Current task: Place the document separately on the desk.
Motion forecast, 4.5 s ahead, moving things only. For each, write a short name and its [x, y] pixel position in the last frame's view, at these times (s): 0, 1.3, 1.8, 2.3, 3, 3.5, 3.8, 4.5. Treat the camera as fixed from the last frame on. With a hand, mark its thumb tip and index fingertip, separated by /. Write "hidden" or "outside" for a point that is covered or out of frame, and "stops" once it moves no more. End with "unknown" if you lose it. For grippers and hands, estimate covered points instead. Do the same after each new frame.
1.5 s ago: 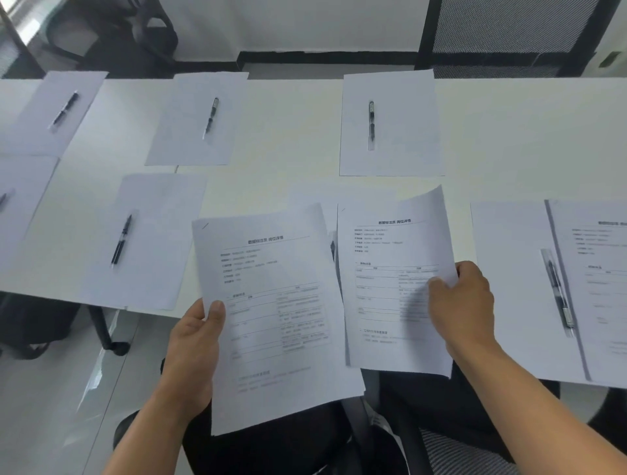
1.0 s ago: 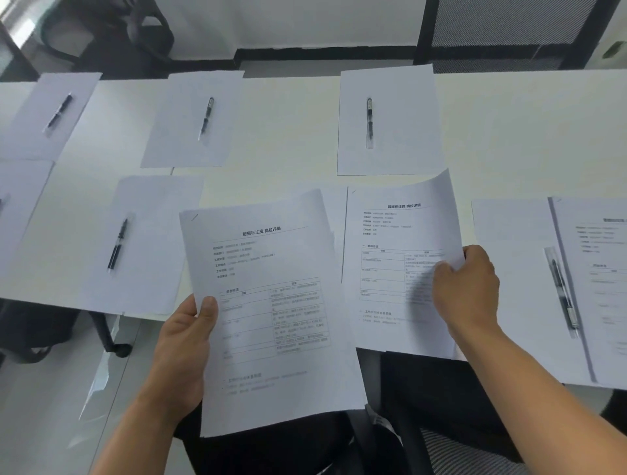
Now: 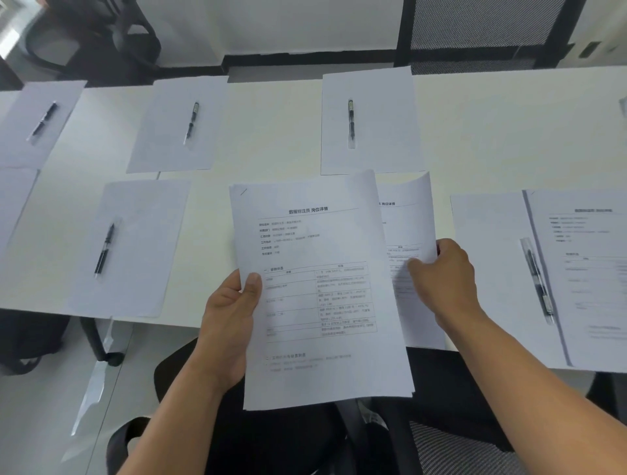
stack of printed documents: [318, 291] [199, 357] hidden hidden hidden outside outside outside
stapled printed document: [407, 260] [371, 254] stops
left hand: [257, 276]/[272, 269] [63, 359]/[110, 337] unknown
right hand: [417, 262]/[423, 256] [264, 314]/[255, 293] unknown

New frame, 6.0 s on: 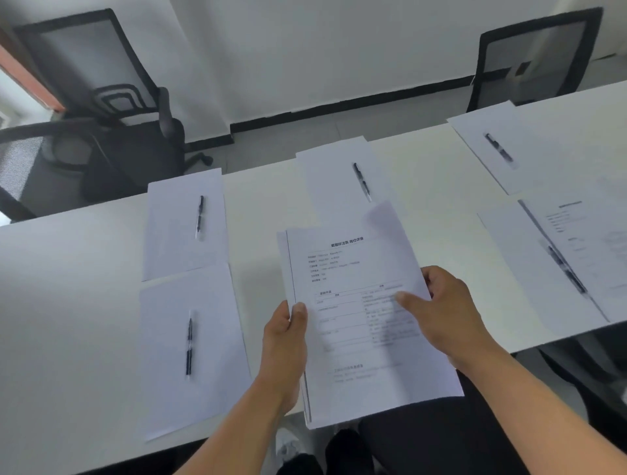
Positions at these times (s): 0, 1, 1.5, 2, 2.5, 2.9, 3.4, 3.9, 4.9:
stack of printed documents: [362, 315] [324, 316] [312, 313] [317, 313] [328, 313] [334, 310] [354, 310] [368, 304] [239, 328]
stapled printed document: hidden [403, 299] [438, 302] [451, 294] [436, 300] [436, 301] [441, 299] [442, 296] [452, 290]
left hand: [299, 307]/[316, 304] [301, 298]/[317, 292] [267, 297]/[281, 296] [272, 298]/[285, 294] [282, 296]/[296, 294] [286, 294]/[300, 290] [305, 291]/[320, 288] [322, 284]/[337, 283] [179, 324]/[199, 311]
right hand: [399, 289]/[405, 280] [439, 276]/[454, 290] [476, 279]/[480, 284] [489, 274]/[493, 284] [476, 277]/[483, 284] [473, 281]/[488, 272] [472, 281]/[485, 265] [473, 282]/[488, 270] [275, 295]/[281, 289]

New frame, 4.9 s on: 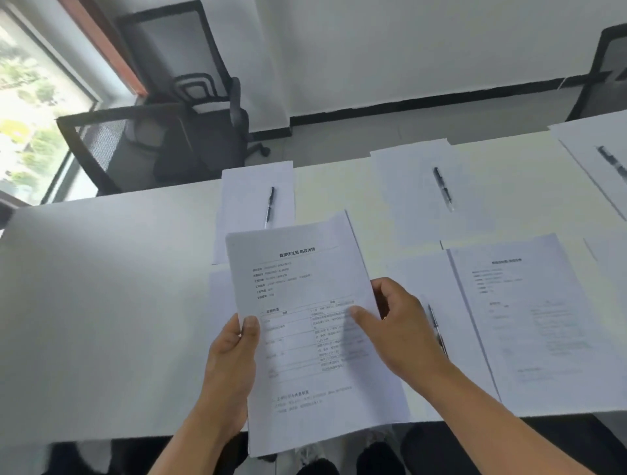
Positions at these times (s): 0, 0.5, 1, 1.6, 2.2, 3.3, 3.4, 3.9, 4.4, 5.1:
stack of printed documents: [312, 333] [258, 356] [236, 362] [210, 367] [222, 369] [248, 356] [253, 356] [272, 353] [331, 306] hidden
stapled printed document: hidden hidden [258, 354] [315, 337] [321, 335] [326, 340] [326, 340] [326, 340] hidden hidden
left hand: [252, 319]/[271, 308] [196, 343]/[219, 339] [187, 353]/[208, 349] [159, 364]/[178, 360] [170, 363]/[188, 356] [196, 347]/[214, 343] [200, 347]/[219, 343] [213, 339]/[234, 336] [251, 275]/[276, 271] [591, 440]/outside
right hand: [352, 303]/[359, 298] [297, 327]/[298, 323] [302, 329]/[305, 331] [352, 320]/[353, 318] [352, 322]/[355, 318] [327, 318]/[339, 308] [307, 318]/[314, 318] [303, 317]/[315, 334] [393, 267]/[379, 274] unknown

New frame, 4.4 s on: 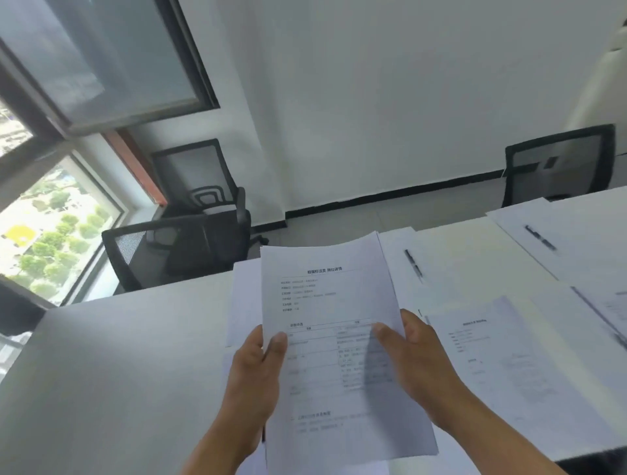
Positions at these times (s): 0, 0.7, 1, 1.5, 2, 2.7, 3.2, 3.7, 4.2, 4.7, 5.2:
stack of printed documents: [338, 353] [540, 440] hidden hidden hidden hidden hidden hidden hidden hidden hidden
left hand: [278, 333]/[296, 329] [434, 357]/[438, 339] unknown
right hand: [379, 320]/[369, 326] outside unknown

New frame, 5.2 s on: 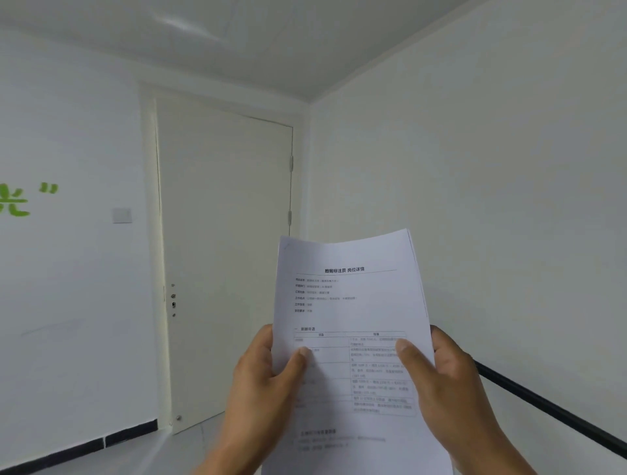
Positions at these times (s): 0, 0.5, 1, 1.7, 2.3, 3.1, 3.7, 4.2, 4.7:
stack of printed documents: [353, 357] [283, 282] [228, 260] [115, 251] [11, 255] outside outside outside hidden
left hand: [299, 352]/[304, 338] [252, 282]/[255, 274] [201, 262]/[204, 256] [86, 253]/[89, 248] outside outside outside outside unknown
right hand: [403, 340]/[391, 329] [312, 272]/[306, 270] [247, 252]/[243, 251] [133, 242]/[129, 243] [24, 248]/[21, 245] outside outside outside unknown

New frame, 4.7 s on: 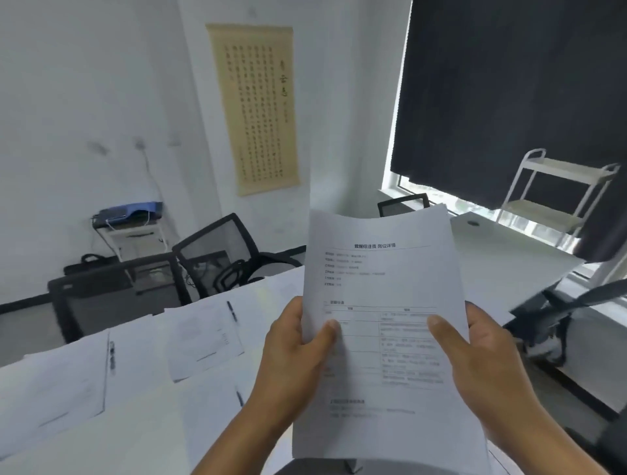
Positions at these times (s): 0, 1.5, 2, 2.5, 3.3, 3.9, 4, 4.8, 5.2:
stack of printed documents: [385, 333] [299, 364] [291, 371] [289, 372] [280, 382] [227, 403] [224, 406] [231, 414] [248, 403]
stapled printed document: hidden hidden hidden hidden hidden [291, 384] [295, 385] [299, 384] [304, 382]
left hand: [329, 315]/[330, 303] [274, 375]/[273, 367] [270, 384]/[265, 376] [268, 381]/[262, 375] [238, 390]/[246, 386] [207, 400]/[215, 396] [197, 404]/[205, 400] [192, 415]/[200, 412] [208, 406]/[217, 402]
right hand: [435, 314]/[424, 311] [315, 343]/[315, 350] [307, 350]/[305, 355] [309, 352]/[306, 357] [306, 357]/[307, 366] [314, 361]/[322, 365] [317, 362]/[325, 366] [310, 370]/[317, 373] [309, 370]/[317, 373]

